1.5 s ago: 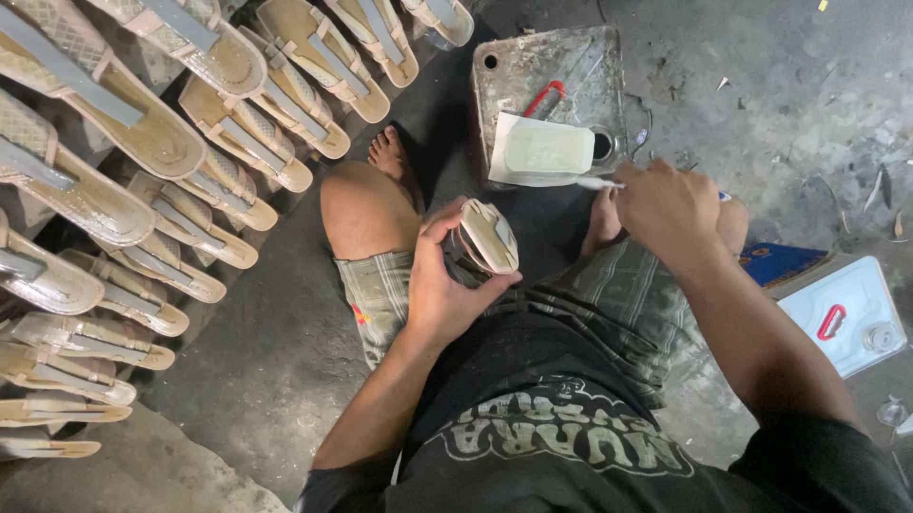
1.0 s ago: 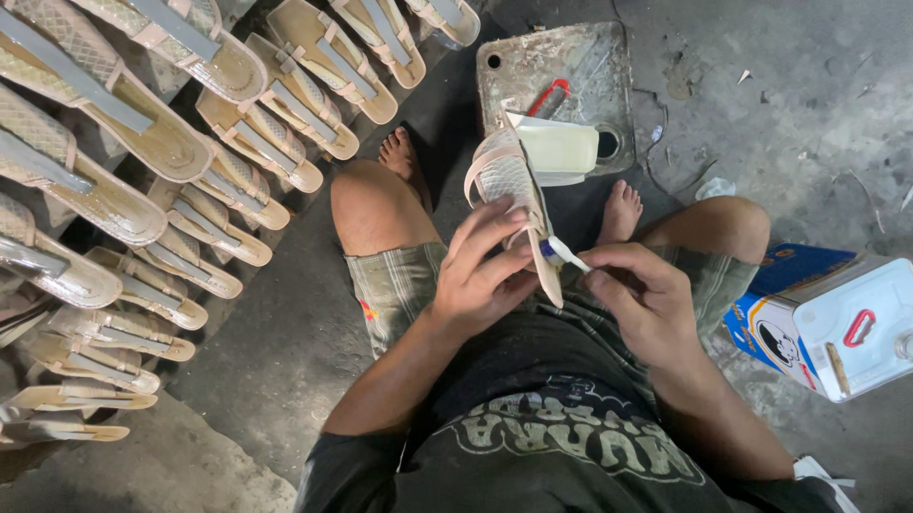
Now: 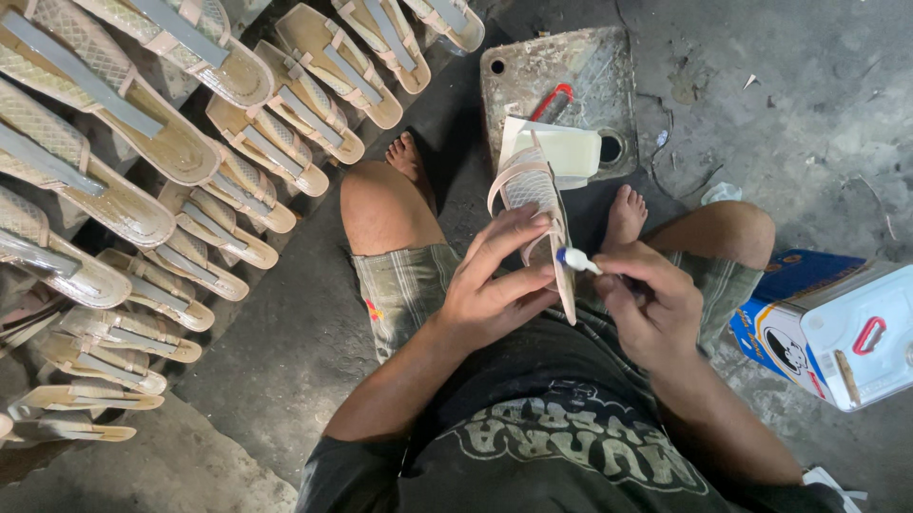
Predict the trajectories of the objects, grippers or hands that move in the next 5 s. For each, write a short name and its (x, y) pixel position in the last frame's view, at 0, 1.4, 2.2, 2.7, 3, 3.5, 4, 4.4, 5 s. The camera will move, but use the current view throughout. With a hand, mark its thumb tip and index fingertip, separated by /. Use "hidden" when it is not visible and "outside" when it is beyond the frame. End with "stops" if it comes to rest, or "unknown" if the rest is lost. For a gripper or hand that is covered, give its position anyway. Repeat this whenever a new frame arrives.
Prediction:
white toothbrush with blue bristles: (599, 271) (617, 287) (630, 300) (601, 157) (590, 155) (592, 250) (604, 253) (602, 282) (608, 251)
pink mesh-strap sandal: (541, 221) (566, 280) (580, 307) (510, 280) (505, 272) (547, 292) (547, 300) (550, 303) (557, 319)
left hand: (567, 292)/(547, 266) (580, 354)/(553, 235) (572, 355)/(564, 224) (461, 223)/(523, 234) (459, 221)/(517, 226) (528, 262)/(530, 203) (537, 276)/(541, 211) (524, 264)/(530, 201) (533, 290)/(549, 224)
right hand: (605, 279)/(602, 263) (618, 287)/(624, 279) (633, 291)/(637, 285) (605, 164)/(601, 153) (596, 164)/(595, 158) (594, 255)/(592, 243) (610, 255)/(608, 240) (600, 281)/(608, 271) (610, 253)/(616, 240)

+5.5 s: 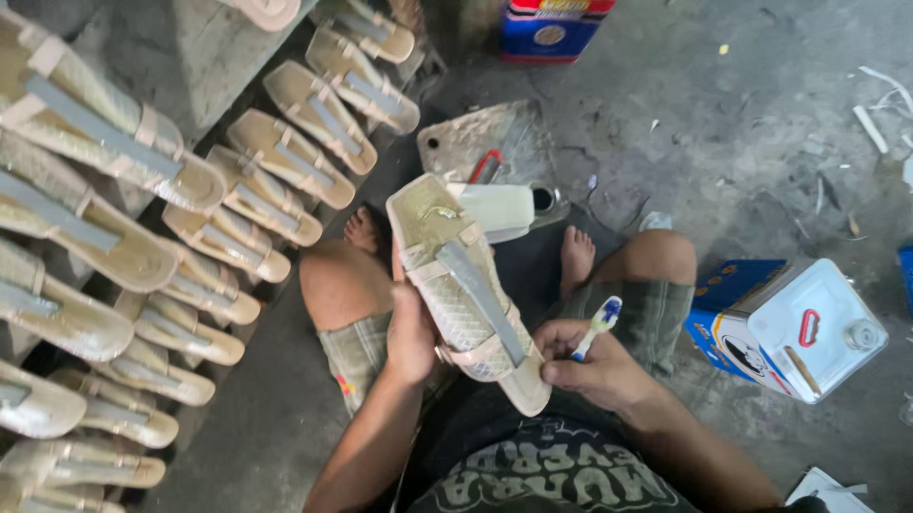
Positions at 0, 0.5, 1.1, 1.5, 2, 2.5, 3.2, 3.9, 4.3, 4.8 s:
white toothbrush with blue bristles: (586, 342) (542, 333) (563, 207) (536, 199) (559, 268) (547, 279) (554, 307) (572, 226) (558, 221) (578, 224)
pink mesh-strap sandal: (464, 292) (447, 264) (436, 259) (445, 259) (498, 261) (506, 262) (501, 257) (522, 286) (466, 275) (450, 264)
left hand: (395, 296)/(412, 225) (415, 340)/(483, 276) (404, 287)/(464, 275) (410, 288)/(471, 282) (463, 294)/(509, 294) (477, 303)/(520, 307) (475, 303)/(523, 316) (470, 311)/(525, 313) (435, 294)/(481, 287) (451, 286)/(479, 283)
right hand: (545, 372)/(529, 357) (504, 349)/(491, 337) (568, 214)/(561, 200) (546, 210)/(537, 199) (565, 272)/(557, 258) (555, 281)/(549, 271) (561, 301)/(552, 292) (572, 236)/(563, 220) (565, 227)/(558, 216) (578, 222)/(572, 214)

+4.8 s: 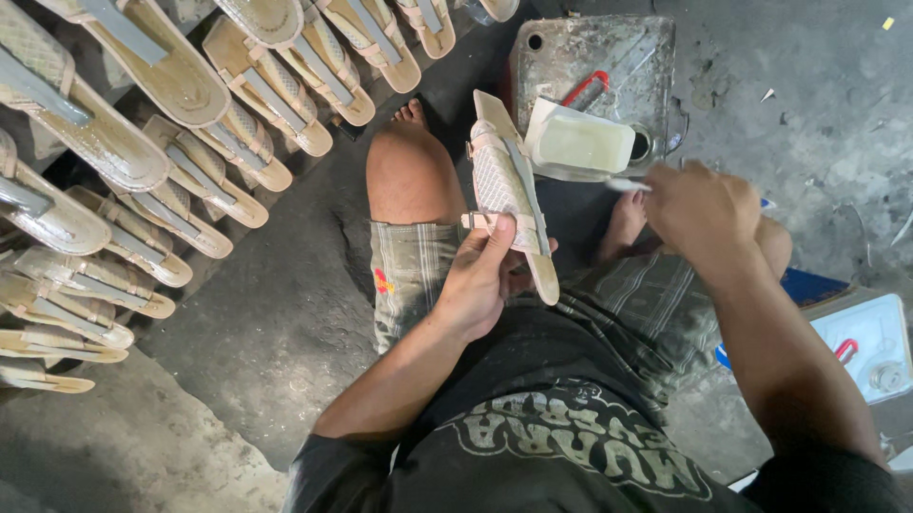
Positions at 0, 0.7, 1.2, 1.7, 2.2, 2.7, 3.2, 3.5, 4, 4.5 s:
white toothbrush with blue bristles: (653, 188) (624, 278) (630, 280) (633, 297) (651, 335) (676, 288) (629, 150) (617, 147) (618, 282) (621, 291)
pink mesh-strap sandal: (508, 195) (552, 212) (553, 211) (549, 209) (527, 191) (579, 234) (530, 220) (524, 216) (568, 217) (572, 231)
left hand: (504, 221)/(532, 225) (544, 251)/(578, 254) (552, 258)/(581, 264) (547, 253)/(578, 256) (519, 217)/(559, 222) (577, 281)/(579, 223) (545, 243)/(501, 179) (539, 238)/(500, 187) (568, 261)/(551, 257) (576, 270)/(571, 251)
right hand: (656, 186)/(650, 175) (625, 276)/(631, 266) (637, 280)/(639, 268) (640, 295)/(642, 284) (598, 330)/(632, 302) (627, 259)/(648, 255) (636, 160)/(627, 144) (624, 162)/(618, 150) (621, 287)/(615, 270) (620, 296)/(624, 283)

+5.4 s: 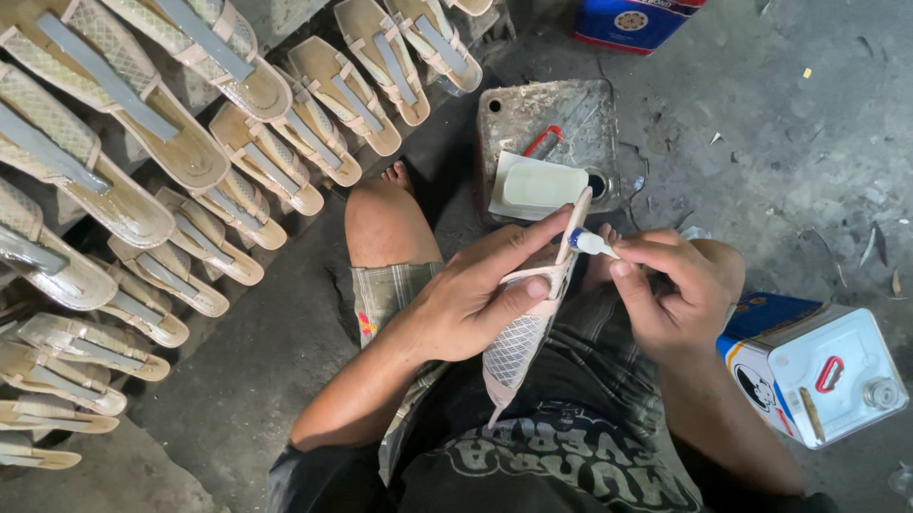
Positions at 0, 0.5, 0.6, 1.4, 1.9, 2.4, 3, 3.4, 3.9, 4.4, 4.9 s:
white toothbrush with blue bristles: (619, 256) (610, 269) (609, 276) (615, 283) (623, 203) (599, 199) (597, 271) (603, 297) (601, 304) (584, 197) (622, 237)
pink mesh-strap sandal: (534, 306) (520, 316) (519, 313) (523, 319) (513, 281) (514, 280) (541, 307) (542, 302) (536, 291) (511, 297) (507, 277)
left hand: (542, 289)/(561, 212) (544, 277)/(564, 205) (538, 274)/(557, 205) (542, 282)/(563, 213) (473, 221)/(494, 198) (489, 247)/(509, 234) (534, 281)/(551, 261) (531, 279)/(548, 265) (522, 276)/(538, 254) (471, 259)/(515, 246) (495, 276)/(508, 255)
right hand: (613, 257)/(624, 250) (612, 267)/(623, 267) (610, 271)/(618, 273) (621, 276)/(625, 271) (628, 210)/(627, 195) (602, 210)/(600, 202) (602, 276)/(602, 261) (607, 298)/(607, 286) (602, 303)/(608, 296) (589, 204)/(582, 193) (628, 244)/(623, 232)

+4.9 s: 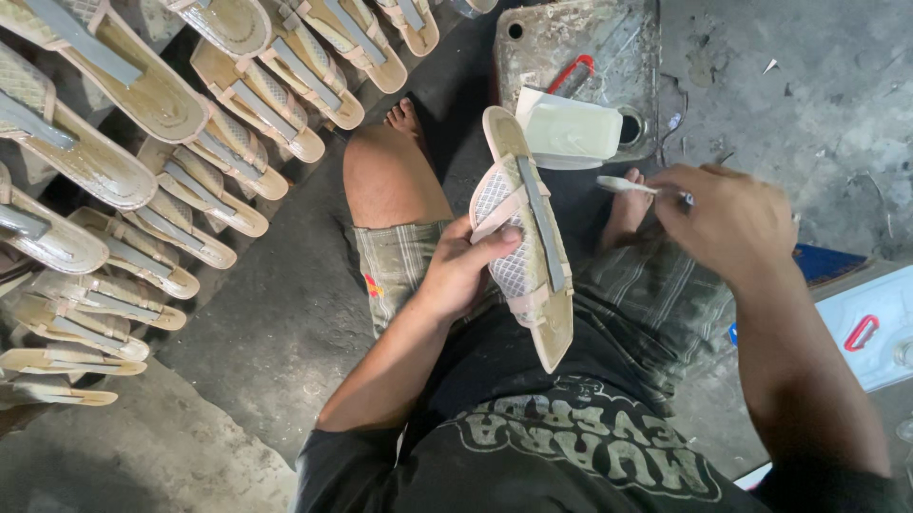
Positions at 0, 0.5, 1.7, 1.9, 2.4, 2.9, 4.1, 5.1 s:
white toothbrush with blue bristles: (656, 191) (622, 257) (628, 330) (633, 309) (625, 289) (645, 235) (746, 150) (748, 124)
pink mesh-strap sandal: (525, 239) (555, 256) (544, 236) (546, 238) (555, 267) (571, 294) (649, 218) outside
left hand: (511, 238)/(526, 214) (556, 277)/(564, 239) (536, 247)/(544, 224) (541, 251)/(551, 229) (553, 272)/(562, 236) (555, 290)/(574, 272) (577, 284)/(622, 176) outside
right hand: (663, 199)/(658, 185) (619, 262)/(622, 249) (631, 327)/(636, 316) (638, 313)/(639, 300) (628, 291)/(627, 279) (655, 241)/(657, 226) (676, 226)/(674, 170) (711, 114)/(712, 125)

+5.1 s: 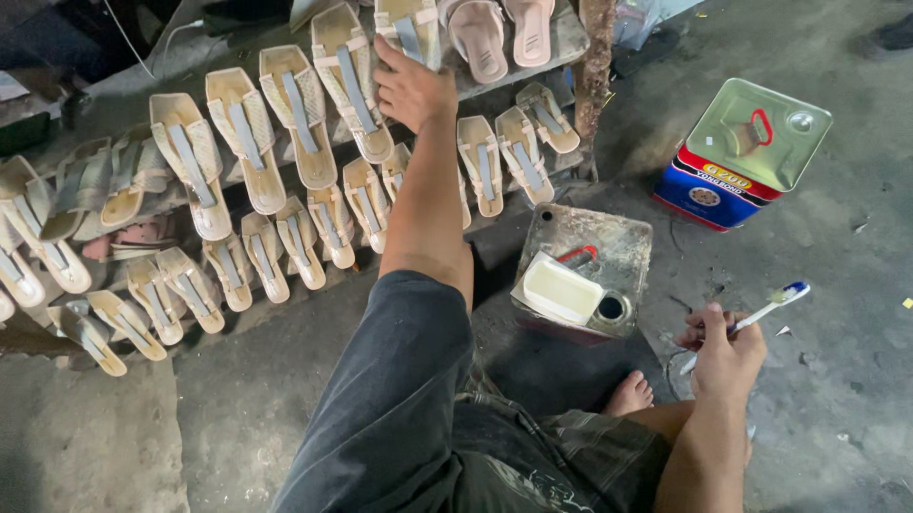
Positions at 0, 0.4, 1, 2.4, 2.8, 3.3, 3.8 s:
white toothbrush with blue bristles: (742, 325) (744, 328) (740, 329) (736, 323) (729, 322) (681, 322) (608, 363)
pink mesh-strap sandal: (408, 36) (405, 36) (403, 59) (403, 42) (431, 29) stops
pink mesh-strap sandal: (475, 31) (475, 31) (475, 31) (475, 31) (479, 21) (586, 131) (589, 294)
left hand: (449, 68)/(371, 37) (439, 74)/(367, 44) (530, 96)/(526, 102) (454, 65)/(400, 18) (501, 52)/(521, 73) (558, 225)/(570, 242) (529, 342)/(532, 346)
right hand: (714, 308)/(715, 318) (717, 309)/(713, 322) (715, 308)/(711, 319) (711, 304)/(710, 316) (708, 300)/(700, 310) (658, 315)/(660, 316) (545, 366)/(582, 355)

